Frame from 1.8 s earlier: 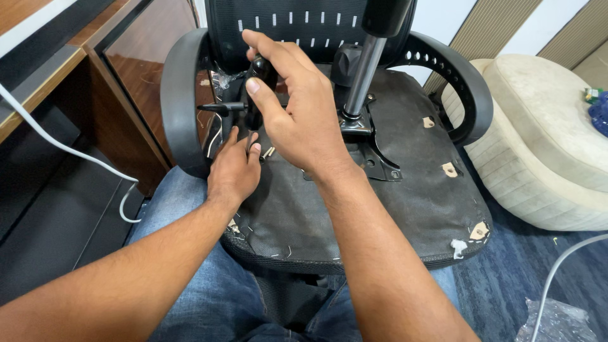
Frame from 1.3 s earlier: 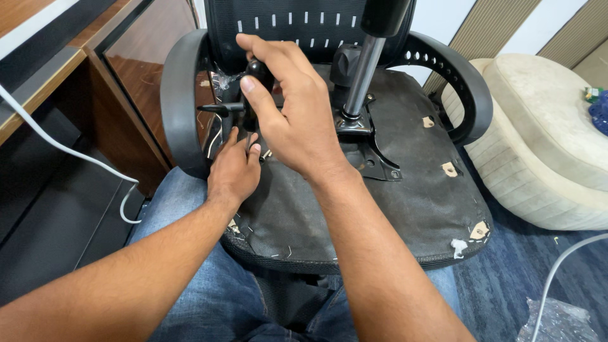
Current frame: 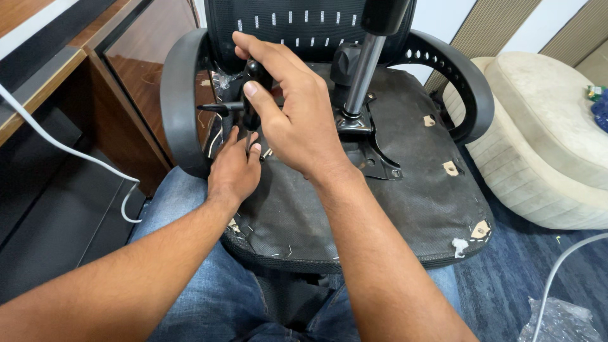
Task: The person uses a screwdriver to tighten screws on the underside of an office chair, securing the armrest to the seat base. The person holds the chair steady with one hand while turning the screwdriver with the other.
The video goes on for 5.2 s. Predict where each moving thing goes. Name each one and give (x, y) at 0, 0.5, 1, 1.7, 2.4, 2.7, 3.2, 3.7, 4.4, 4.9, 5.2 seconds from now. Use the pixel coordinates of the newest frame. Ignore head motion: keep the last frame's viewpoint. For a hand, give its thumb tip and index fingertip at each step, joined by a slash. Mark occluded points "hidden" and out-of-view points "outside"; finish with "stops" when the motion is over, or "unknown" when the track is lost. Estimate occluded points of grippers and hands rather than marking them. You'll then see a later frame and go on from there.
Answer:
right hand: (250, 87)/(239, 35) (254, 88)/(243, 37) (254, 89)/(249, 46) (261, 88)/(252, 34) (249, 84)/(244, 35) (260, 72)/(266, 28) (254, 75)/(259, 41) (254, 76)/(261, 48) (256, 72)/(258, 37) (248, 79)/(260, 53) (256, 75)/(252, 30)

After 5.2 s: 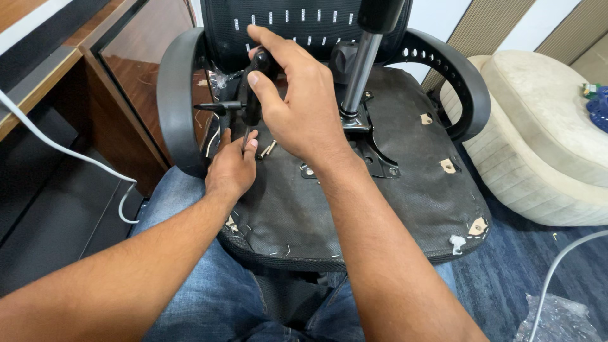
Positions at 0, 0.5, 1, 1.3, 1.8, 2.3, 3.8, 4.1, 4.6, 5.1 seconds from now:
right hand: (253, 73)/(249, 27) (252, 73)/(246, 27) (248, 65)/(253, 16) (247, 76)/(253, 41) (233, 77)/(237, 39) (235, 77)/(229, 37) (246, 79)/(236, 21) (231, 80)/(231, 43) (232, 82)/(234, 39) (235, 76)/(239, 39)

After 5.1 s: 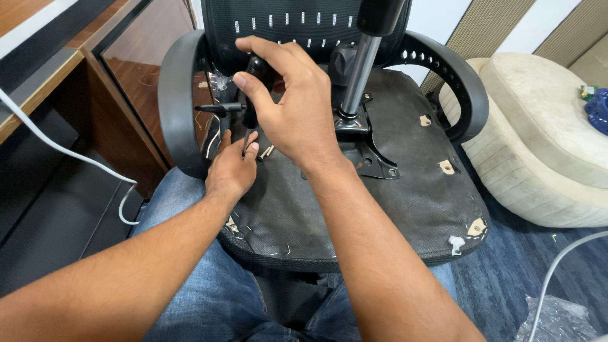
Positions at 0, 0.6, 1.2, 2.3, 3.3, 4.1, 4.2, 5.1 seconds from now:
right hand: (236, 78)/(240, 41) (243, 79)/(237, 37) (245, 69)/(238, 30) (238, 85)/(225, 38) (246, 71)/(242, 33) (251, 79)/(241, 38) (241, 78)/(239, 50) (251, 75)/(251, 30)

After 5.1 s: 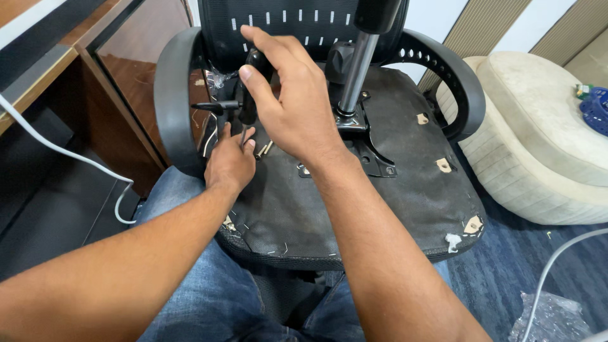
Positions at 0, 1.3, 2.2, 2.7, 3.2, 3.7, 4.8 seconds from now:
right hand: (248, 72)/(248, 27) (250, 74)/(241, 28) (229, 78)/(240, 43) (230, 81)/(236, 46) (223, 84)/(229, 46) (227, 80)/(231, 44) (225, 79)/(227, 43)

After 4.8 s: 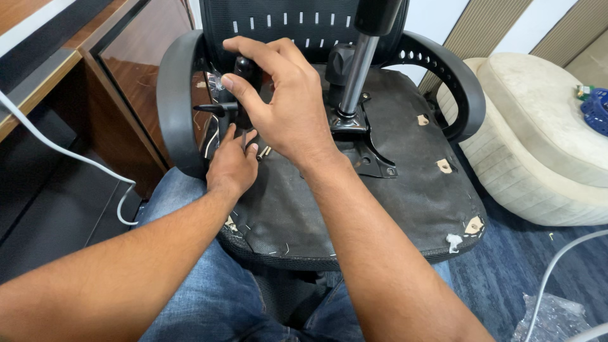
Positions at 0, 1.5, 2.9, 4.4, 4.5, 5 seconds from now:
right hand: (227, 81)/(229, 46) (227, 77)/(211, 30) (211, 76)/(214, 49) (213, 81)/(209, 51) (211, 85)/(215, 57) (214, 78)/(222, 53)

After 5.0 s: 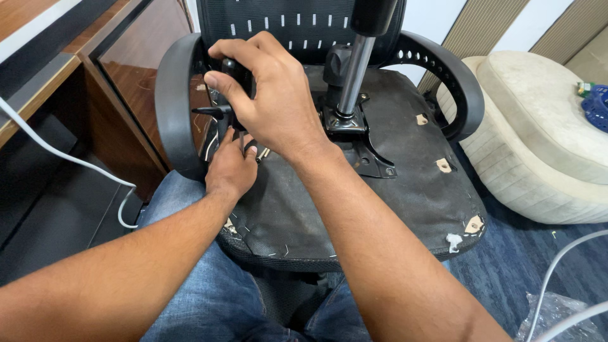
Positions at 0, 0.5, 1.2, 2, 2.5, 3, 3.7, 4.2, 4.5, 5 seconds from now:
right hand: (210, 80)/(217, 54) (213, 79)/(207, 50) (205, 75)/(207, 55) (214, 73)/(200, 35) (216, 70)/(207, 28) (210, 80)/(212, 53) (223, 72)/(213, 33) (222, 63)/(214, 27) (212, 81)/(199, 44) (219, 81)/(207, 33)

